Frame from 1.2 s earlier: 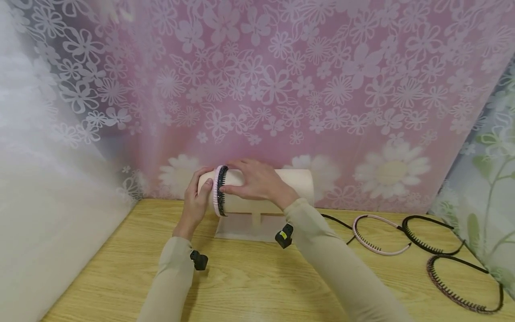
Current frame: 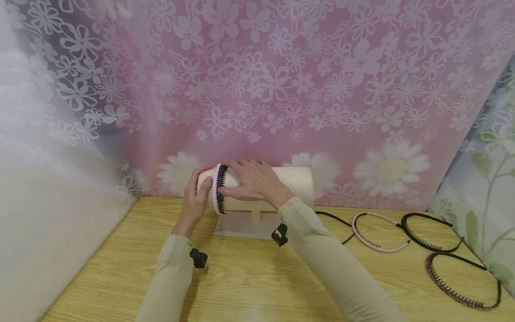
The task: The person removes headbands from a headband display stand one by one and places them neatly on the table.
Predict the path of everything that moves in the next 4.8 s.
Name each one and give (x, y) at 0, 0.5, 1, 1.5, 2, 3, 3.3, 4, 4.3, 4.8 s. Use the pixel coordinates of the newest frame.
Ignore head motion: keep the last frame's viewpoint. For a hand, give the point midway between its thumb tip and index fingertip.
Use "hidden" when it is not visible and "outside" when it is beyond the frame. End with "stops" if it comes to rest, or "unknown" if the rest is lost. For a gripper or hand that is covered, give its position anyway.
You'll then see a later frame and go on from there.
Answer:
black toothed headband: (221, 188) (225, 188) (227, 188) (230, 188) (237, 188) (248, 189) (251, 188) (256, 188) (258, 188) (262, 188)
right hand: (227, 176) (228, 177) (230, 178) (233, 179) (240, 181) (251, 182) (255, 181) (258, 180) (261, 178) (264, 178)

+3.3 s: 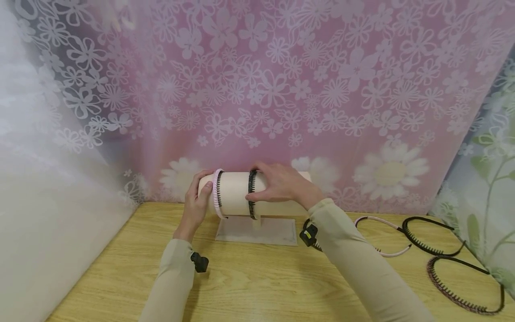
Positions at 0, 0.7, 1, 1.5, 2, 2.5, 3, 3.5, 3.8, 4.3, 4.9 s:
black toothed headband: (251, 192) (255, 192) (257, 192) (262, 192) (266, 192) (270, 192) (274, 192) (277, 192) (280, 192) (285, 193) (290, 192)
right hand: (254, 186) (257, 184) (260, 182) (263, 182) (268, 182) (272, 182) (276, 182) (279, 182) (282, 182) (285, 183) (292, 182)

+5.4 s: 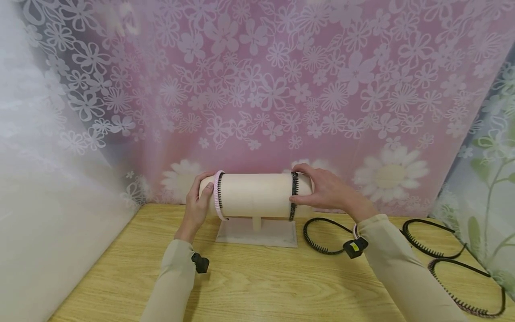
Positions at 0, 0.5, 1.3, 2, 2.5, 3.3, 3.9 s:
black toothed headband: (295, 194) (298, 194) (305, 192) (307, 191) (308, 191) (308, 189) (315, 188)
right hand: (296, 185) (299, 184) (304, 185) (308, 188) (313, 195) (317, 199) (322, 201)

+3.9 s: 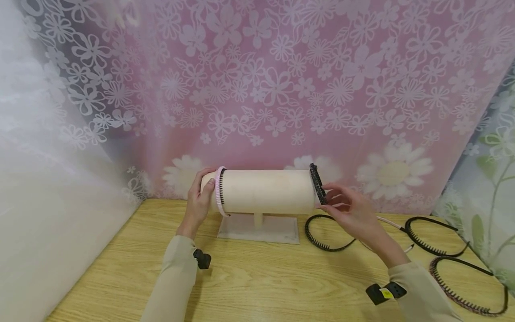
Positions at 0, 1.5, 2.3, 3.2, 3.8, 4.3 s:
black toothed headband: (318, 185) (344, 234) (359, 256) (375, 276) (382, 281) (383, 280)
right hand: (325, 198) (355, 249) (372, 272) (389, 292) (395, 297) (396, 296)

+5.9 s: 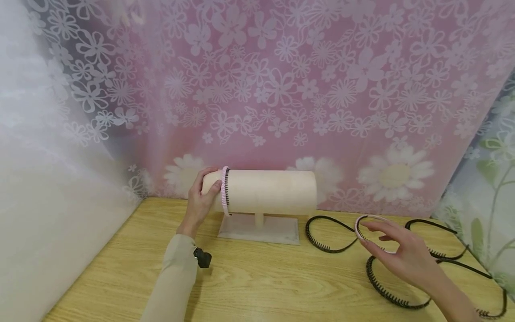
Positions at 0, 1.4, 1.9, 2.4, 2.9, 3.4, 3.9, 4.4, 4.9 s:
right hand: (366, 234) (305, 183) (290, 175) (276, 174) (266, 174) (253, 175) (238, 179) (232, 181) (230, 180)

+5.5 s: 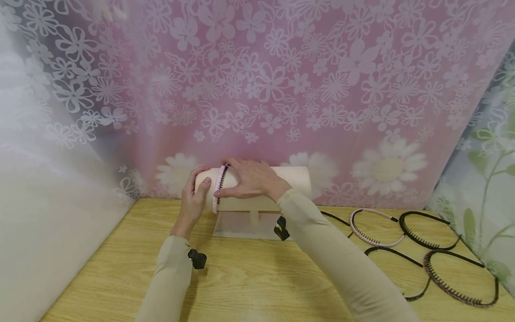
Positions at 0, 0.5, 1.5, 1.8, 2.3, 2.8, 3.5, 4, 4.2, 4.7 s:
pink toothed headband: (218, 188) (222, 188) (224, 189) (228, 189) (233, 190) (238, 190) (245, 189) (251, 190) (253, 189) (259, 189)
right hand: (225, 178) (226, 179) (228, 181) (231, 181) (236, 182) (241, 182) (247, 180) (253, 180) (254, 179) (260, 180)

